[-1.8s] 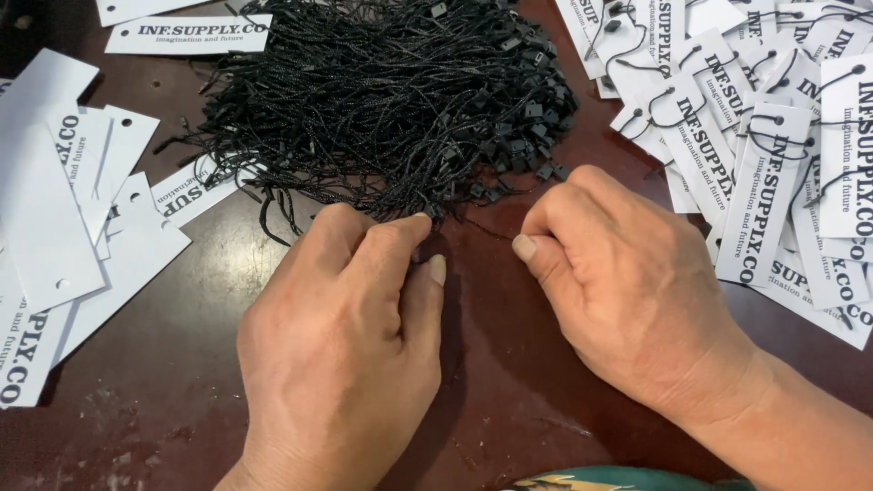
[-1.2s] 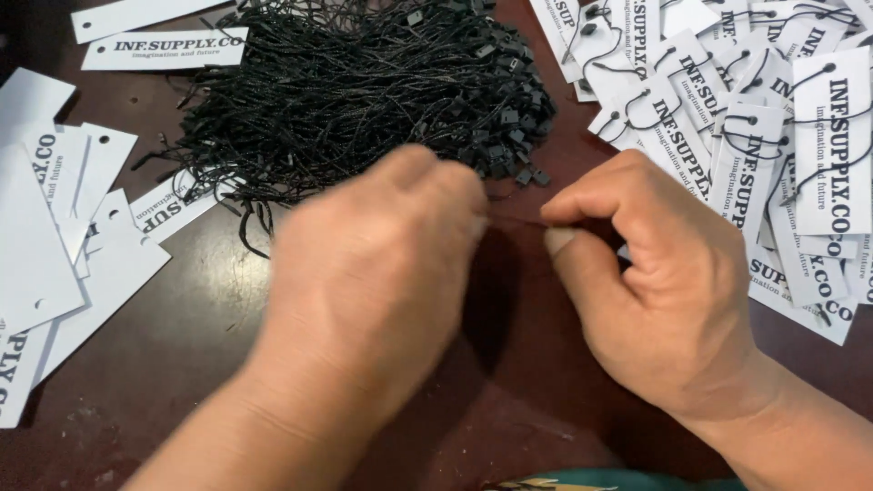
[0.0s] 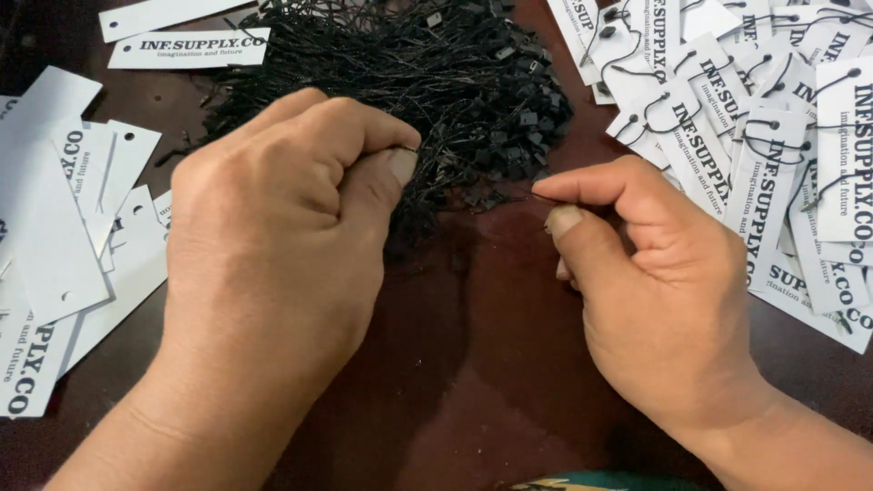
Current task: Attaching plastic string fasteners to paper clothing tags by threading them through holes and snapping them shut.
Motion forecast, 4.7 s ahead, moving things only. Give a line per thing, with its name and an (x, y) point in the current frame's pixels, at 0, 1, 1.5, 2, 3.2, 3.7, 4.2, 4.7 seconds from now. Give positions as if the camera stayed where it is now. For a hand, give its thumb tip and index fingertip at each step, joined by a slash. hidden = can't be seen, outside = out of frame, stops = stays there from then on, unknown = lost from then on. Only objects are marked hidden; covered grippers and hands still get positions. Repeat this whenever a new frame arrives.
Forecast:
black string fastener: (477, 180) (527, 258) (488, 261) (474, 228) stops
white paper tag: (52, 229) (52, 229) (52, 229) (39, 233) (120, 204) (65, 173) (46, 179) (62, 198)
left hand: (398, 155)/(415, 158) (488, 258)/(490, 242) (479, 269)/(482, 182) (137, 253)/(34, 223) (91, 254)/(86, 280) (33, 259)/(21, 275) (16, 248)/(7, 216) (27, 247)/(33, 250)
right hand: (569, 212)/(544, 196) (510, 274)/(496, 226) (488, 285)/(487, 279) (493, 266)/(491, 267) stops

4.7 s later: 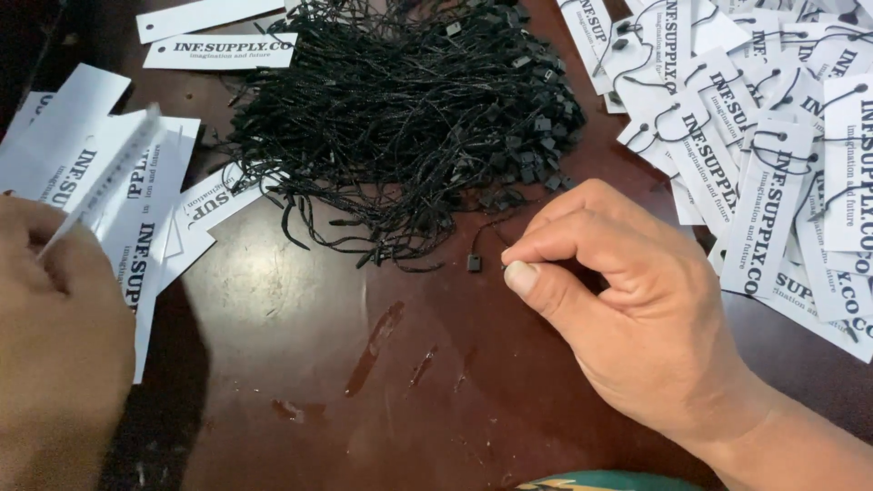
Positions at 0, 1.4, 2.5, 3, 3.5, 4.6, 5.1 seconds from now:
black string fastener: (490, 225) (524, 253) (536, 233) (536, 241) (524, 257) (523, 230) (498, 200)
white paper tag: (96, 188) (494, 291) (539, 300) (570, 339) (578, 317) (595, 237) (565, 223)
left hand: (59, 234)/(64, 237) (507, 274)/(506, 230) (518, 317)/(531, 232) (511, 258)/(523, 257) (497, 257)/(480, 268) (448, 305)/(424, 349) (386, 295)/(389, 335)
right hand: (512, 263)/(509, 266) (546, 242)/(551, 237) (541, 233)/(539, 237) (537, 245)/(532, 246) (539, 248)/(529, 245) (605, 208)/(608, 181) (531, 275)/(598, 164)

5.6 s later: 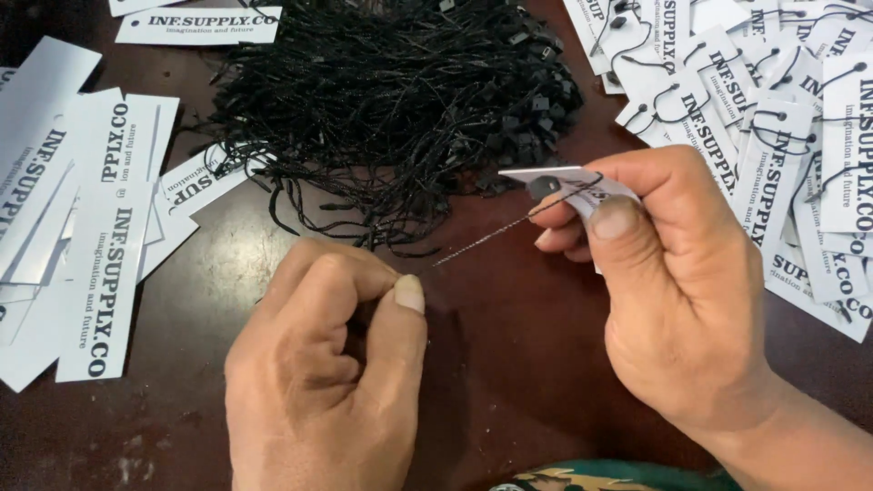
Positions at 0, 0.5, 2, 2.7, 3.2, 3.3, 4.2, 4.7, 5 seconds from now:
black string fastener: (525, 221) (571, 221) (537, 243) (534, 239) (549, 235) (537, 244) (499, 231) (521, 237) (538, 220)
white paper tag: (580, 198) (614, 210) (552, 246) (569, 248) (564, 249) (559, 259) (513, 235) (527, 241) (541, 227)
left hand: (400, 284)/(399, 324) (453, 262)/(444, 297) (503, 279)/(501, 289) (509, 287)/(513, 284) (521, 281)/(510, 295) (520, 284)/(510, 301) (530, 277)/(533, 275) (533, 273)/(520, 283) (532, 265)/(525, 294)
right hand: (605, 202)/(574, 191) (593, 276)/(585, 203) (586, 254)/(515, 244) (554, 294)/(532, 221) (581, 241)/(538, 223) (567, 247)/(537, 211) (577, 242)/(546, 239) (608, 233)/(569, 230) (558, 242)/(577, 205)

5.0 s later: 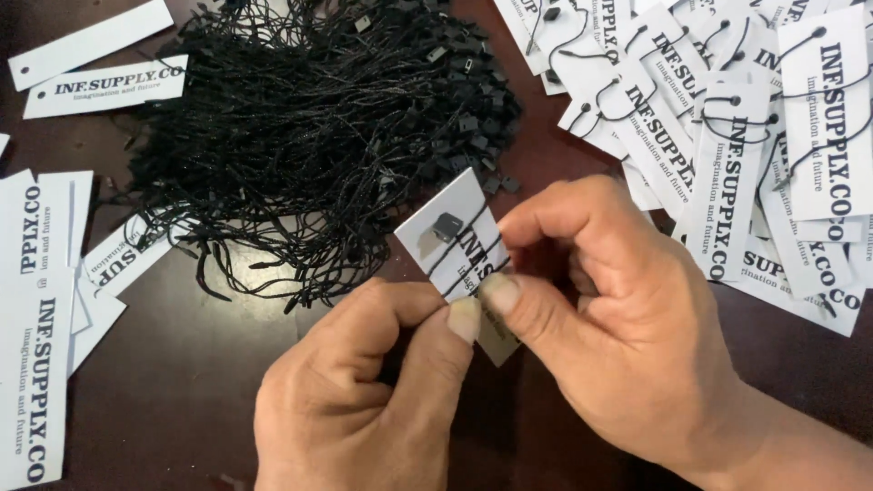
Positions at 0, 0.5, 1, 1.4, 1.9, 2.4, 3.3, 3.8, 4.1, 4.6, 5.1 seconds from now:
black string fastener: (467, 259) (427, 250) (429, 263) (437, 283) (456, 302) (476, 338) (612, 180) outside (856, 19) outside outside
white paper tag: (471, 266) (438, 286) (426, 294) (467, 328) (476, 324) (508, 352) (624, 244) outside (868, 81) outside outside
left hand: (467, 307)/(464, 339) (451, 305)/(459, 334) (471, 319)/(458, 335) (503, 307)/(460, 319) (525, 320)/(455, 332) (532, 371)/(475, 330) (509, 331)/(473, 347) (494, 334)/(482, 348) (487, 339)/(484, 355) (430, 326)/(448, 326) (71, 293)/(5, 257)
right hand: (489, 282)/(503, 240) (476, 312)/(488, 245) (465, 341)/(458, 290) (490, 329)/(466, 318) (512, 316)/(487, 327) (512, 367)/(467, 283) (623, 235)/(637, 147) (865, 41)/(842, 88) (849, 34)/outside (576, 229)/(556, 194) (483, 250)/(463, 205)

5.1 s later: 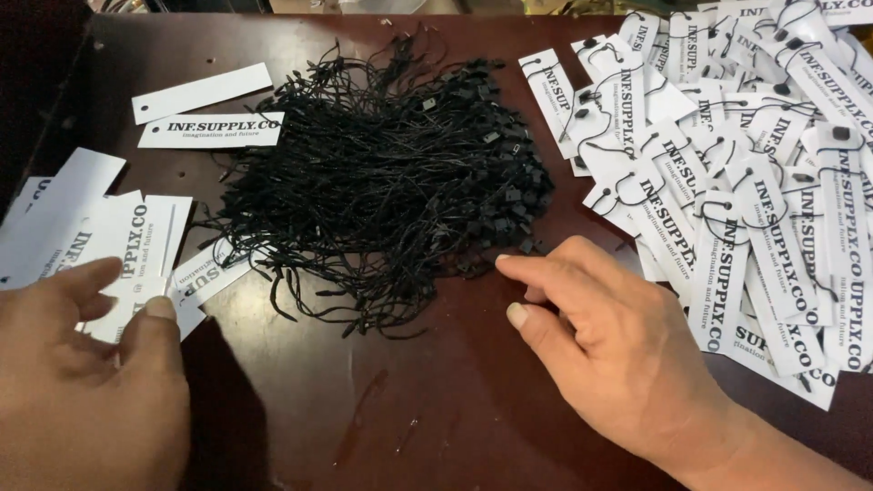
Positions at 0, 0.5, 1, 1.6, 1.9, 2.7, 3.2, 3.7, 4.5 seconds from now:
black string fastener: hidden hidden (478, 277) (478, 277) (478, 277) (490, 286) (489, 290) (496, 289) (493, 282)
left hand: (160, 300)/(114, 264) (393, 342)/(373, 303) (373, 337)/(365, 309) (374, 338)/(368, 316) (374, 338)/(369, 315) (367, 324)/(368, 317) (364, 329)/(367, 320) (369, 342)/(372, 330) (441, 369)/(433, 281)
right hand: (519, 303)/(506, 263) (481, 349)/(468, 304) (502, 319)/(495, 278) (508, 310)/(498, 275) (519, 307)/(505, 281) (515, 305)/(514, 294) (515, 306)/(514, 296) (525, 299)/(533, 315) (544, 301)/(549, 297)

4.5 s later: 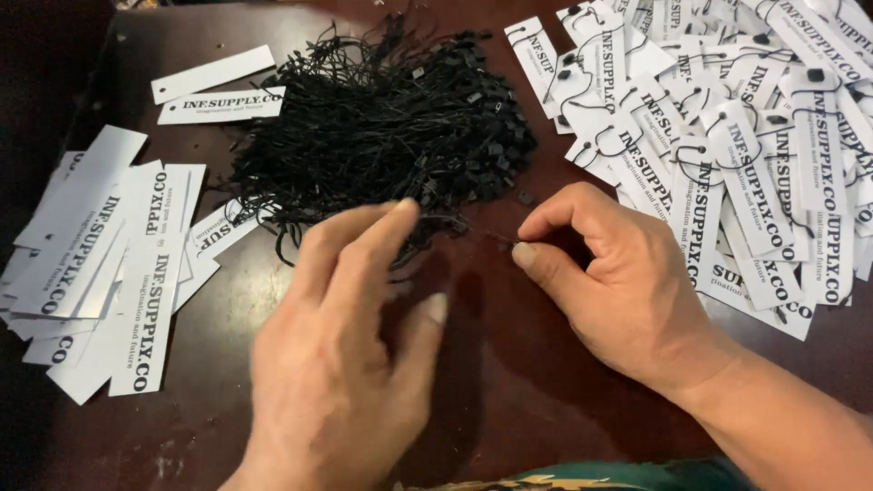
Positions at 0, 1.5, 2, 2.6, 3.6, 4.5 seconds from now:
black string fastener: (477, 232) (490, 211) (487, 219) (484, 229) (470, 198) (526, 207)
left hand: (426, 302)/(415, 219) (425, 238)/(431, 184) (462, 246)/(479, 187) (448, 255)/(475, 178) (421, 174)/(431, 168) (494, 247)/(524, 193)
right hand: (525, 247)/(531, 244) (520, 194)/(507, 205) (507, 229)/(489, 215) (503, 225)/(489, 229) (499, 220)/(491, 217) (533, 217)/(541, 205)

